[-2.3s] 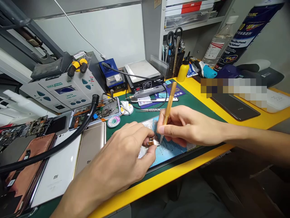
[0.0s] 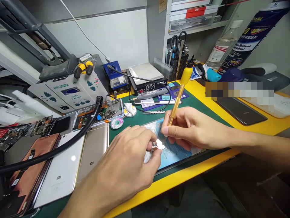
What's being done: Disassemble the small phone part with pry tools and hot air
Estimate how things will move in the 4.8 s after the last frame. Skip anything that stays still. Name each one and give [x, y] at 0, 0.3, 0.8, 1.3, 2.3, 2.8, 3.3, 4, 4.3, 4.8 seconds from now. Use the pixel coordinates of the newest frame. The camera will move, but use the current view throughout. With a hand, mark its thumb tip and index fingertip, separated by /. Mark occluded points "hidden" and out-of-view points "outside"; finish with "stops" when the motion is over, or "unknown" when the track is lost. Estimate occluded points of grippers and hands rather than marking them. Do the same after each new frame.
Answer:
gold-handled precision knife: [175, 109] [175, 110] [175, 110] [174, 112] [174, 114] stops

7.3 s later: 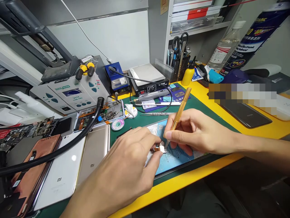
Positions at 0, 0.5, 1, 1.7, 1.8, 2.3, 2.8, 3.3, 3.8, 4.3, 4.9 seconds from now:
gold-handled precision knife: [179, 116] [179, 116] [178, 116] [178, 116] [179, 116] [178, 117] [178, 116] [181, 111] [184, 107] [181, 113] [180, 113]
small silver phone part with orange flex cable: [161, 148] [161, 148] [160, 148] [161, 148] [161, 148] [161, 149] [161, 148] [164, 147] [166, 146] [169, 145] [167, 142]
left hand: [157, 152]/[164, 147] [157, 152]/[163, 148] [156, 152]/[162, 149] [158, 152]/[164, 148] [158, 152]/[165, 149] [158, 151]/[164, 148] [158, 152]/[165, 148] [154, 148]/[166, 139] [164, 152]/[164, 148] [155, 141]/[158, 139] [161, 143]/[167, 133]
right hand: [163, 143]/[172, 142] [162, 142]/[171, 141] [162, 142]/[171, 141] [165, 143]/[174, 142] [165, 143]/[172, 142] [165, 144]/[172, 143] [167, 143]/[173, 142] [169, 132]/[178, 135] [171, 134]/[178, 135] [170, 139]/[177, 140] [169, 138]/[175, 140]

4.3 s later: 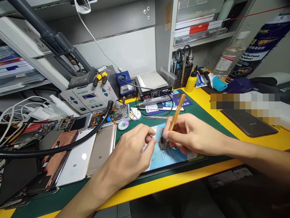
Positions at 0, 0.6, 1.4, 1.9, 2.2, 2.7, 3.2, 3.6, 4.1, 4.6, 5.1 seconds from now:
left hand: [152, 141]/[155, 139] [157, 142]/[163, 134] [161, 139]/[161, 138] [160, 139]/[161, 138] [161, 139]/[162, 138] [162, 139]/[163, 138] [160, 142]/[162, 146] [162, 141]/[161, 143] [161, 141]/[161, 145] stops

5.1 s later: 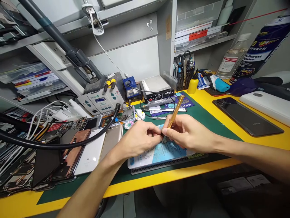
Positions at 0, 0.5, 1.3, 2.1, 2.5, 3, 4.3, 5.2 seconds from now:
gold-handled precision knife: [174, 115] [174, 115] [173, 116] [176, 112] [184, 108] [177, 120] [181, 109] [188, 114]
left hand: [161, 137]/[162, 142] [160, 138]/[162, 142] [161, 137]/[163, 142] [159, 136]/[162, 131] [142, 113]/[143, 114] [139, 114]/[142, 114] [162, 130]/[163, 139] [129, 129]/[127, 119]
right hand: [162, 134]/[167, 136] [162, 135]/[167, 136] [161, 138]/[167, 136] [165, 125]/[171, 127] [164, 116]/[163, 119] [161, 126]/[160, 129] [166, 118]/[166, 122] [172, 121]/[168, 116]

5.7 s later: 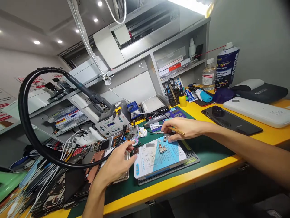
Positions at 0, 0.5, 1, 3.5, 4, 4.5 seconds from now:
right hand: [169, 141]/[164, 134] [171, 140]/[164, 134] [170, 139]/[165, 134] [163, 122]/[162, 122] [161, 124]/[162, 124] [159, 118]/[157, 117]

